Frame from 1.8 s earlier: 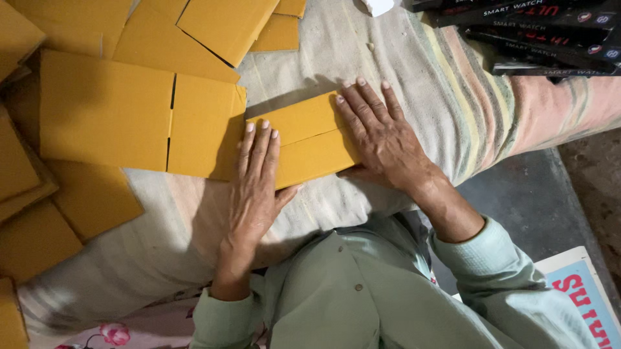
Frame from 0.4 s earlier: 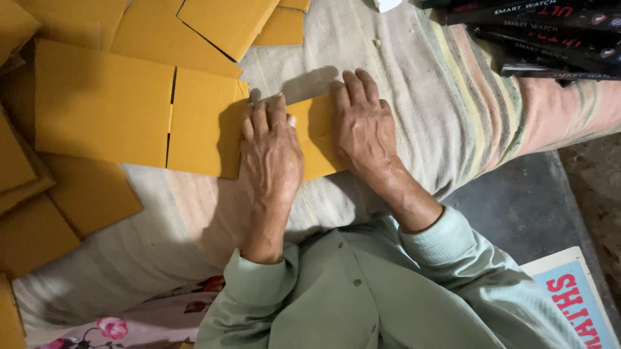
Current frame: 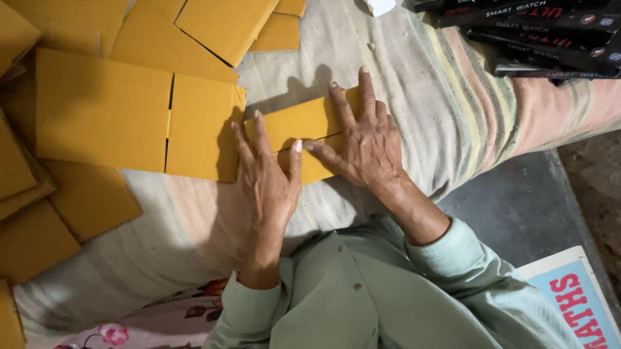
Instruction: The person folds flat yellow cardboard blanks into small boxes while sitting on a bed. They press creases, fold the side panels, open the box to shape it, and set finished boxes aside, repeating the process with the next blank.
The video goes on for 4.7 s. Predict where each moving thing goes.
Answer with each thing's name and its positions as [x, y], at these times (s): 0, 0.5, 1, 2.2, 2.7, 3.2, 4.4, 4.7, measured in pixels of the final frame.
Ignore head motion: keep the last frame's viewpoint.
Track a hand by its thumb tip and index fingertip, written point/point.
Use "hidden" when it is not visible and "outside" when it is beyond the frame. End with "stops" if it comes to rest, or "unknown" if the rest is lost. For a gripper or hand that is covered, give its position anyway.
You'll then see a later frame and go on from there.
left hand: [297, 143]/[254, 111] [298, 133]/[267, 107] [284, 127]/[266, 104] [291, 121]/[263, 104] [282, 121]/[269, 106] [291, 121]/[266, 103] [281, 125]/[266, 103] [287, 122]/[266, 104]
right hand: [309, 146]/[335, 89] [326, 125]/[339, 88] [341, 114]/[340, 86] [317, 121]/[335, 84] [340, 114]/[339, 87] [334, 109]/[340, 88] [326, 112]/[337, 83] [324, 116]/[336, 85]

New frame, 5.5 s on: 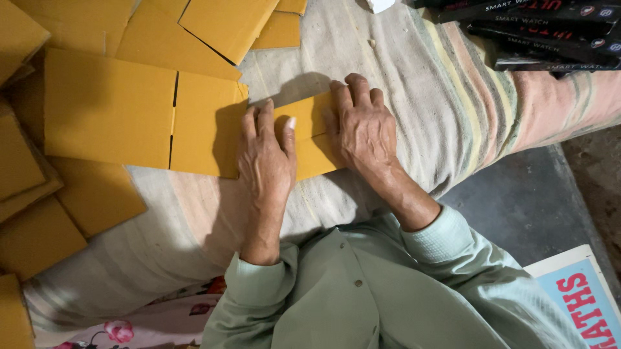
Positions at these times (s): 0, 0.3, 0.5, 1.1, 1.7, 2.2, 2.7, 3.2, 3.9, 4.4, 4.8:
left hand: [291, 121]/[267, 102] [291, 123]/[267, 104] [287, 121]/[268, 101] [293, 124]/[267, 102] [294, 129]/[267, 104] [294, 124]/[234, 95] [295, 133]/[238, 105] [280, 128]/[250, 108] [281, 125]/[249, 105] [280, 122]/[247, 104] [272, 121]/[247, 105]
right hand: [325, 110]/[336, 79] [321, 118]/[338, 84] [328, 110]/[335, 81] [326, 114]/[336, 81] [334, 106]/[338, 80] [333, 108]/[338, 84] [337, 114]/[345, 85] [333, 118]/[342, 82] [342, 114]/[339, 83] [298, 119]/[308, 79] [308, 126]/[312, 86]

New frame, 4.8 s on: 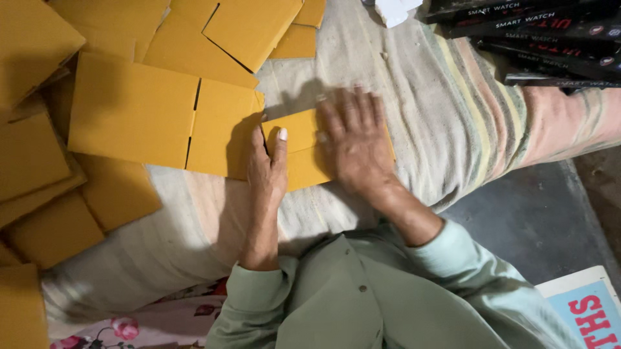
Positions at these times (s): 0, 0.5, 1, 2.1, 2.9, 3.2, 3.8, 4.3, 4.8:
yellow cardboard box: [327, 144] [351, 152] [368, 99] hidden hidden hidden hidden hidden hidden
yellow cardboard box blank with a wrinkled corner: [165, 117] [165, 117] [165, 117] [232, 93] [306, 124] [303, 113] [306, 116] [312, 117] [311, 121]
left hand: [284, 127]/[260, 111] [300, 133]/[285, 112] [191, 163]/[183, 156] [263, 141]/[266, 134] [189, 148]/[216, 155] [221, 166]/[243, 163] [239, 186]/[218, 132] [270, 189]/[240, 131] [257, 162]/[275, 145]
right hand: [319, 134]/[324, 95] [390, 144]/[406, 102] [419, 102]/[411, 88] [347, 138]/[355, 101] [383, 122]/[362, 74] [378, 91]/[373, 48] [355, 159]/[355, 111] [353, 156]/[341, 115] [363, 140]/[350, 129]

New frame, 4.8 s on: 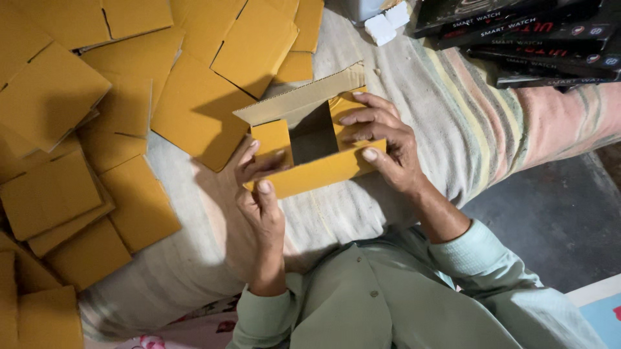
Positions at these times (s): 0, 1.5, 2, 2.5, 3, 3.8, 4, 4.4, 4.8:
left hand: [266, 180]/[282, 163] [249, 156]/[241, 119] [241, 171]/[250, 128] [318, 138]/[305, 101] [320, 121]/[292, 88] [324, 116]/[302, 86] [337, 112]/[328, 83] [276, 120]/[268, 123] [340, 113]/[329, 99]
right hand: [364, 152]/[353, 142] [316, 142]/[342, 91] [271, 162]/[271, 113] [321, 127]/[328, 81] [337, 123]/[339, 82] [347, 122]/[342, 80] [343, 116]/[342, 80] [350, 126]/[341, 84] [343, 118]/[344, 84]

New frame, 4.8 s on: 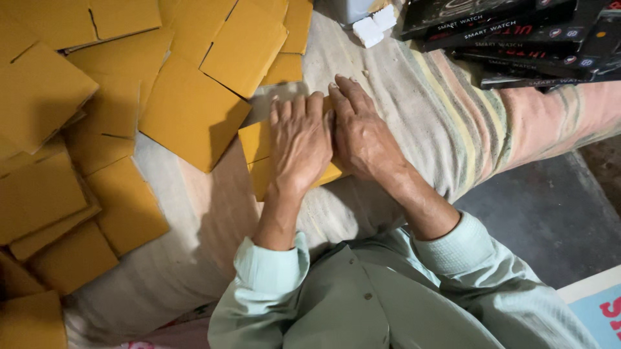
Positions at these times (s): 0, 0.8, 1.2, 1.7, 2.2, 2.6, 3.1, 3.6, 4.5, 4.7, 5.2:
left hand: [330, 115]/[319, 101] [267, 132]/[260, 123] [274, 132]/[271, 122] [273, 136]/[271, 125] [271, 137]/[268, 133] [272, 137]/[270, 120] [303, 193]/[269, 146] [296, 178]/[282, 137] [312, 194]/[281, 145] [314, 193]/[264, 145] [311, 187]/[276, 145]
right hand: [334, 119]/[333, 85] [268, 143]/[267, 121] [319, 120]/[321, 107] [310, 123]/[311, 108] [273, 141]/[280, 127] [339, 121]/[340, 99] [331, 175]/[316, 118] [316, 175]/[297, 135] [337, 172]/[320, 131] [332, 188]/[332, 125] [320, 186]/[311, 140]

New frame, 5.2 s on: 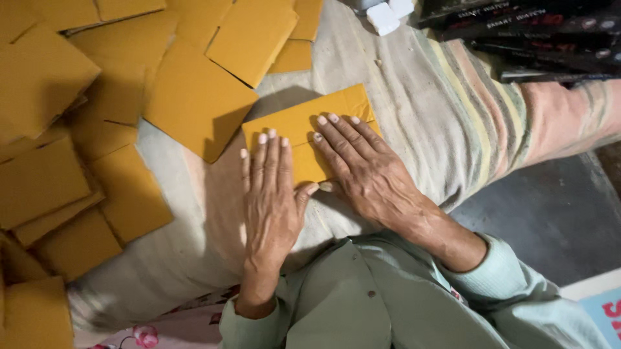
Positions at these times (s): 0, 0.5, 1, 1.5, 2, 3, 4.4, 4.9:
yellow cardboard box blank with a wrinkled corner: [312, 139] [312, 135] [314, 139] [313, 141] [315, 142] [314, 150] [313, 157] [315, 159]
left hand: [317, 180]/[282, 136] [295, 140]/[276, 105] [287, 114]/[282, 119] [286, 110]/[276, 122] [291, 115]/[284, 120] [290, 123]/[284, 126] [290, 121]/[282, 136] [288, 124]/[279, 140]
right hand: [327, 180]/[319, 132] [307, 148]/[294, 109] [295, 124]/[298, 108] [290, 121]/[306, 112] [295, 123]/[309, 114] [299, 130]/[314, 123] [301, 141]/[309, 122] [304, 143]/[313, 127]

